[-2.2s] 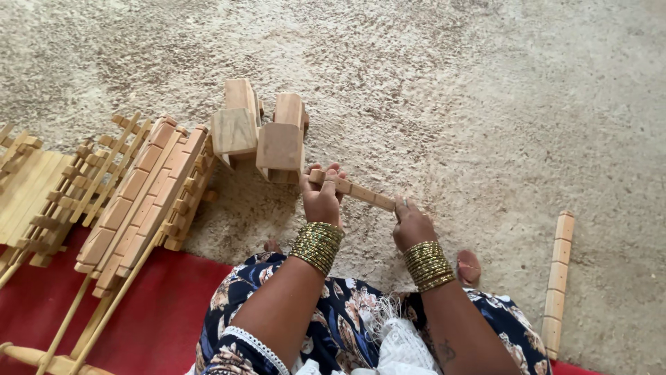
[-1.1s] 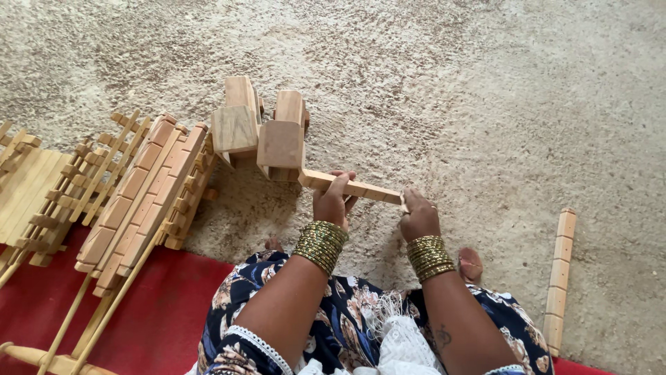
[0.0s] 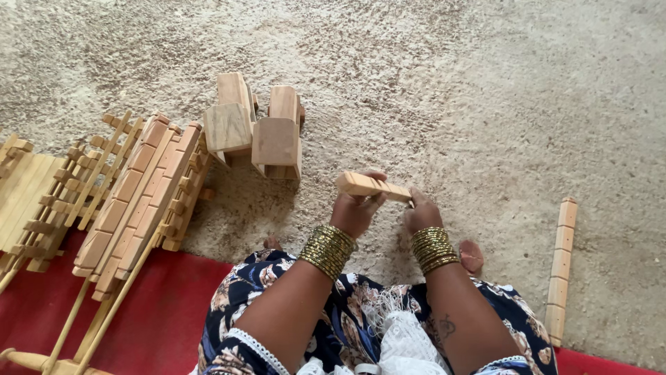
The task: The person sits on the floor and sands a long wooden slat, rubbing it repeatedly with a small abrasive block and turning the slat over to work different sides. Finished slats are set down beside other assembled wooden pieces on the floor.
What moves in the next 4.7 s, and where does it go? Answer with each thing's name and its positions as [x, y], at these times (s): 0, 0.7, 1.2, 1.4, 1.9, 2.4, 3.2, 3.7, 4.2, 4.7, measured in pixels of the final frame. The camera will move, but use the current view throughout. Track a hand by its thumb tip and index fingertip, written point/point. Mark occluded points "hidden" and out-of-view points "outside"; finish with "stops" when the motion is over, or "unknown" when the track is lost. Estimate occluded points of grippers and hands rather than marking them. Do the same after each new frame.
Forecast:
long wooden slat with cross grooves: [377, 189] [351, 185] [349, 183] [354, 182] [354, 186] [355, 179] [359, 191] stops
small reddish-brown sanding block: [411, 201] [406, 202] [403, 203] [409, 196] [409, 195] [418, 198] [423, 205] stops
left hand: [384, 195]/[387, 182] [343, 174]/[336, 172] [354, 183]/[343, 173] [362, 183]/[351, 176] [363, 179]/[361, 190] [345, 179]/[344, 181] [346, 178]/[339, 176] [344, 183]/[337, 176] [352, 194]/[349, 186] [349, 180]/[347, 176]
right hand: [414, 205]/[413, 184] [404, 221]/[402, 209] [403, 200]/[402, 198] [407, 196]/[409, 195] [411, 195]/[407, 197] [416, 197]/[414, 201] [420, 201]/[423, 205] [423, 204]/[430, 207] [421, 197]/[422, 201] [422, 206]/[426, 207]

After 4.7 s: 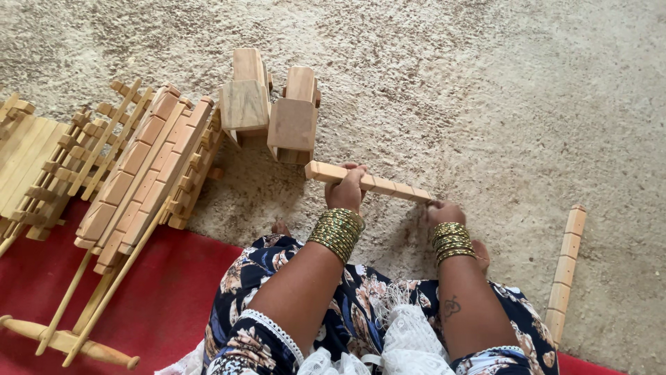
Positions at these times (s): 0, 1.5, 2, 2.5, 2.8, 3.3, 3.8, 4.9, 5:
long wooden slat with cross grooves: [371, 183] [382, 182] [372, 180] [363, 169] [358, 160] [346, 132] [419, 191] [446, 208] [452, 209]
small reddish-brown sanding block: [433, 204] [445, 193] [430, 203] [391, 190] [423, 200] [385, 199] hidden hidden hidden
left hand: [361, 170]/[359, 165] [382, 178]/[378, 182] [373, 170]/[367, 177] [376, 166]/[375, 174] [344, 145]/[352, 155] [362, 153]/[369, 154] [404, 206]/[408, 191] [421, 241]/[415, 252] [424, 245]/[418, 255]
right hand: [429, 202]/[432, 204] [444, 188]/[444, 185] [426, 196]/[427, 196] [387, 186]/[388, 176] [413, 192]/[420, 200] [385, 203]/[382, 205] [423, 172]/[436, 155] [468, 174]/[499, 168] [476, 171]/[507, 167]

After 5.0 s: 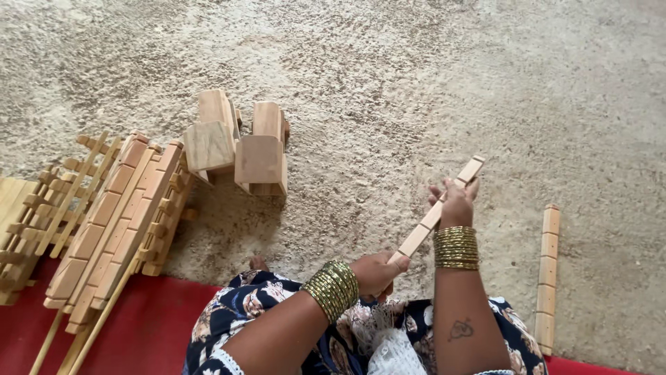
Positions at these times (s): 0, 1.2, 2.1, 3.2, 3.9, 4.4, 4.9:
long wooden slat with cross grooves: [428, 223] [405, 200] [315, 167] [386, 215] [347, 190] [373, 194] [416, 239]
small reddish-brown sanding block: hidden hidden hidden [401, 217] [377, 209] [374, 208] [452, 192]
left hand: [405, 261]/[402, 272] [405, 251]/[401, 248] [313, 177]/[337, 184] [397, 232]/[388, 230] [370, 202]/[362, 196] [385, 229]/[382, 207] [404, 288]/[406, 260]
right hand: [448, 182]/[478, 174] [402, 188]/[398, 195] [346, 260]/[348, 209] [415, 201]/[406, 189] [387, 211]/[383, 204] [379, 217]/[376, 201] [451, 186]/[453, 169]

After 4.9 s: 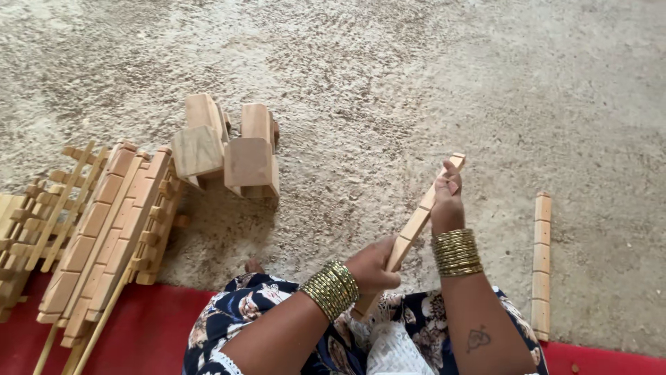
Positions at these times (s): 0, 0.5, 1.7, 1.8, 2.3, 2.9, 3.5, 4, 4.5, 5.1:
long wooden slat with cross grooves: [409, 233] [401, 228] [432, 199] [423, 196] [333, 166] [300, 170] [344, 169] [388, 210] [383, 209] [378, 212]
small reddish-brown sanding block: [443, 185] hidden hidden hidden hidden hidden [351, 217] [399, 189] [393, 189] hidden
left hand: [400, 283]/[401, 255] [394, 279]/[398, 240] [386, 244]/[393, 224] [384, 228]/[386, 221] [342, 192]/[353, 198] [295, 187]/[324, 189] [338, 187]/[351, 186] [380, 214]/[389, 222] [378, 211]/[384, 213] [374, 207]/[387, 226]
right hand: [441, 179]/[443, 162] [418, 181]/[428, 157] [446, 176]/[451, 171] [425, 186]/[437, 179] [341, 227]/[359, 189] [330, 238]/[343, 208] [338, 228]/[355, 188] [383, 190]/[418, 171] [375, 191]/[398, 191] [376, 199]/[366, 179]

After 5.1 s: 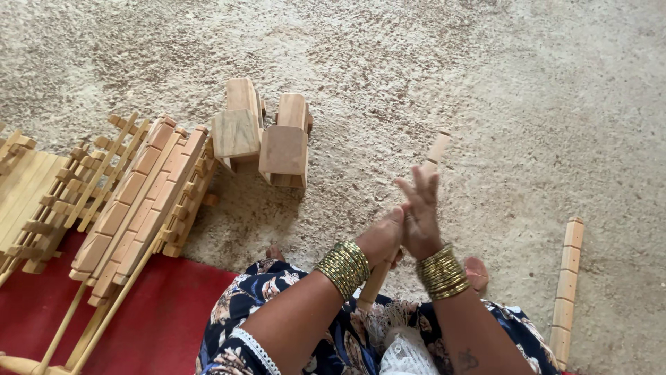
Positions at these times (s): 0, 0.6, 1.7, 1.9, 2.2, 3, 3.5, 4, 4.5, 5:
long wooden slat with cross grooves: [404, 217] [403, 218] [490, 221] [451, 209] [428, 187] [338, 184] outside outside [637, 304] [626, 290]
left hand: [400, 211]/[411, 232] [396, 207]/[405, 240] [429, 264]/[431, 266] [407, 239]/[406, 251] [392, 214]/[402, 234] [315, 173]/[336, 177] [493, 320]/[499, 288] [563, 374]/[550, 336] [538, 340]/[518, 316] [547, 360]/[533, 327]
right hand: [403, 203]/[396, 182] [392, 207]/[389, 186] [519, 187]/[513, 177] [457, 193]/[447, 182] [398, 207]/[392, 201] [346, 269]/[343, 235] [506, 345]/[514, 310] [550, 364]/[552, 349] [528, 329]/[542, 318] [527, 320]/[534, 309]

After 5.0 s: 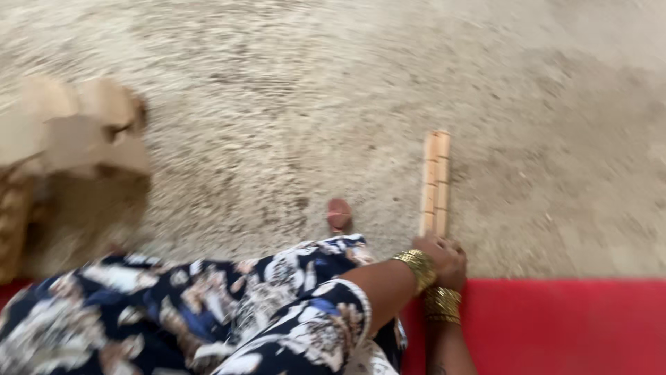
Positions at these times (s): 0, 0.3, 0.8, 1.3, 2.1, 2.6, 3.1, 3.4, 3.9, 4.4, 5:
long wooden slat with cross grooves: [441, 191] [415, 204] stops
small reddish-brown sanding block: hidden hidden hidden hidden [81, 280] [71, 270] [43, 268] [106, 237] [325, 184] [261, 171] [281, 153]
long wooden slat with zigzag carving: outside outside outside outside outside outside outside outside [275, 150] [251, 158] [240, 166]
left hand: [453, 271]/[443, 245] [481, 251]/[477, 231] [184, 192]/[183, 176] [62, 291]/[64, 277] [17, 270]/outside [58, 275]/[37, 266] [72, 308]/[35, 292] [35, 272]/[69, 247] [274, 182]/[293, 184] [260, 190]/[274, 185] [254, 182]/[262, 186]
right hand: [430, 241]/[436, 229] [400, 214]/[405, 202] [379, 157]/[384, 147] [231, 151]/[225, 138] [71, 286]/[69, 249] [58, 278]/[61, 246] [22, 265]/[20, 258] [98, 242]/[92, 230] [324, 183]/[323, 174] [270, 173]/[259, 160] [286, 162]/[273, 149]

